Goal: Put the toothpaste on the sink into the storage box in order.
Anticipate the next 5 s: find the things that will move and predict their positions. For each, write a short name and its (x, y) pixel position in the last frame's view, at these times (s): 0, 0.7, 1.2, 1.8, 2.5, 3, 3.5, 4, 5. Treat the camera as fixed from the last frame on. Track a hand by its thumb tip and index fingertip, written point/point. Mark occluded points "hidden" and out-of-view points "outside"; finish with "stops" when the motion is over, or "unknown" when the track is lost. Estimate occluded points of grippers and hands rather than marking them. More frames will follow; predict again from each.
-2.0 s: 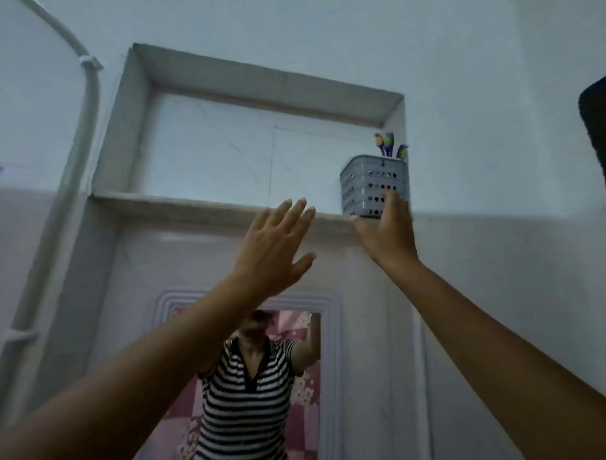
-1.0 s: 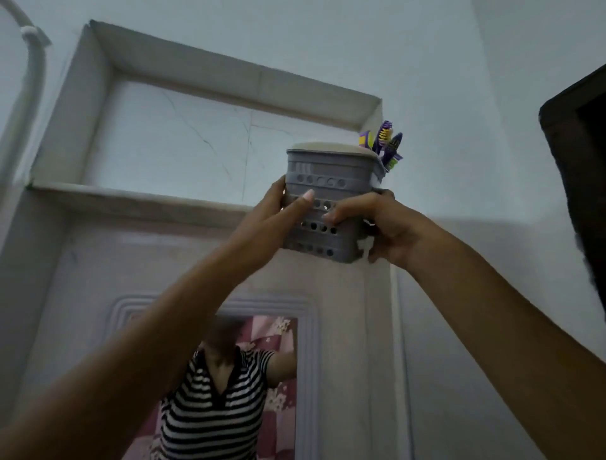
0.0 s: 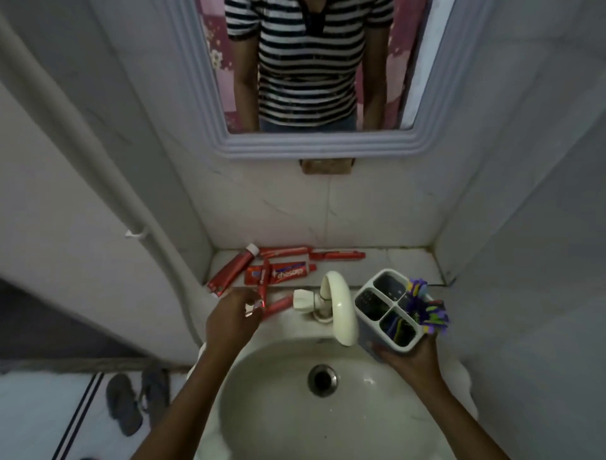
gray perforated storage box with toothbrushes: (390, 315) (381, 310) (382, 309) (383, 313) (382, 308) stops
small red toothpaste tube: (264, 283) (277, 254) (311, 260) (339, 270) (370, 281) (368, 279) hidden hidden hidden
red Closeup toothpaste tube: (280, 272) (280, 272) (280, 272) (280, 272) (287, 270) (333, 226) (389, 280) (376, 273) (376, 277)
left hand: (261, 308)/(259, 300) (272, 264)/(265, 262) (301, 268)/(301, 256) (376, 272)/(384, 269) (275, 274)/(276, 266) (318, 219)/(319, 218) (380, 258)/(382, 264) (362, 265)/(369, 254) (243, 271)/(235, 259)
right hand: (371, 353)/(390, 319) (378, 352)/(383, 317) (372, 349)/(381, 317) (370, 348)/(381, 317) (366, 346)/(382, 313) (374, 349)/(381, 315) (369, 343)/(379, 319) (364, 344)/(376, 317) (363, 348)/(376, 312)

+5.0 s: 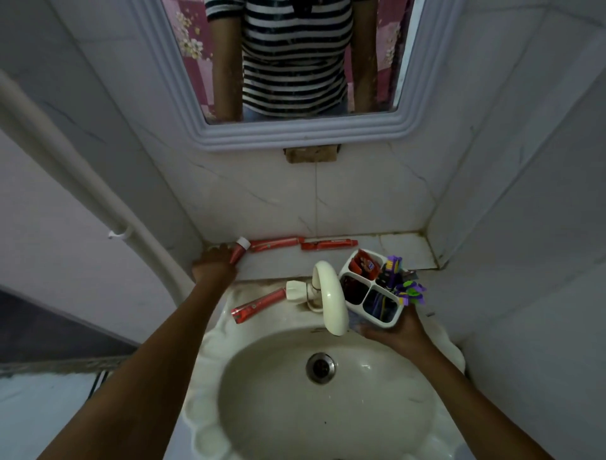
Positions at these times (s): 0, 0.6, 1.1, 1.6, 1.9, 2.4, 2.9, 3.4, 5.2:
red toothpaste tube with white cap: (230, 259) (323, 237) (352, 286) (352, 292) stops
slim red toothpaste tube: (276, 244) (276, 244) (276, 244) (295, 237) (292, 253) (350, 251) (363, 290) (359, 293) (369, 281)
red toothpaste tube: (258, 305) (258, 305) (258, 305) (258, 305) (258, 305) (258, 305) (258, 305) (267, 286) (389, 308)
thin red toothpaste tube with red cap: (329, 245) (329, 245) (329, 245) (329, 245) (329, 245) (329, 245) (329, 245) (329, 245) (316, 257)
left hand: (235, 265)/(226, 253) (315, 242)/(319, 222) (367, 277)/(357, 249) (282, 252)/(281, 236) (280, 270)/(277, 260) (325, 249)/(330, 242) (309, 246)/(312, 244) (273, 288)/(259, 288) (302, 264)/(298, 252)

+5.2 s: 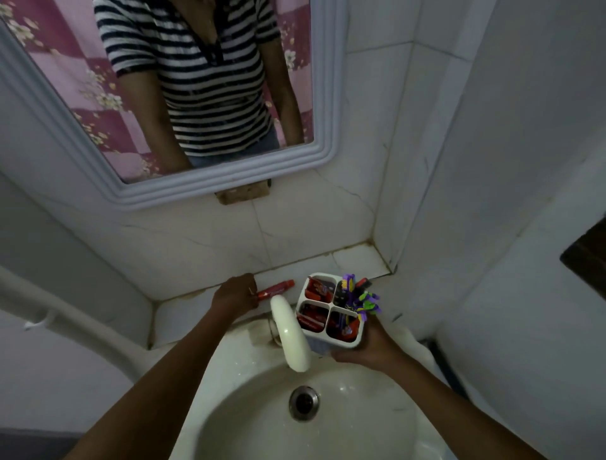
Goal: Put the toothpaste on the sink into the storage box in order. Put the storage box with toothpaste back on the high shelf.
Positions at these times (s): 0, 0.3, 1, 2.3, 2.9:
thin red toothpaste tube with red cap: (271, 291) (265, 251) (338, 302) hidden hidden
left hand: (261, 300)/(254, 289) (265, 242)/(261, 235) (337, 302)/(337, 300) unknown

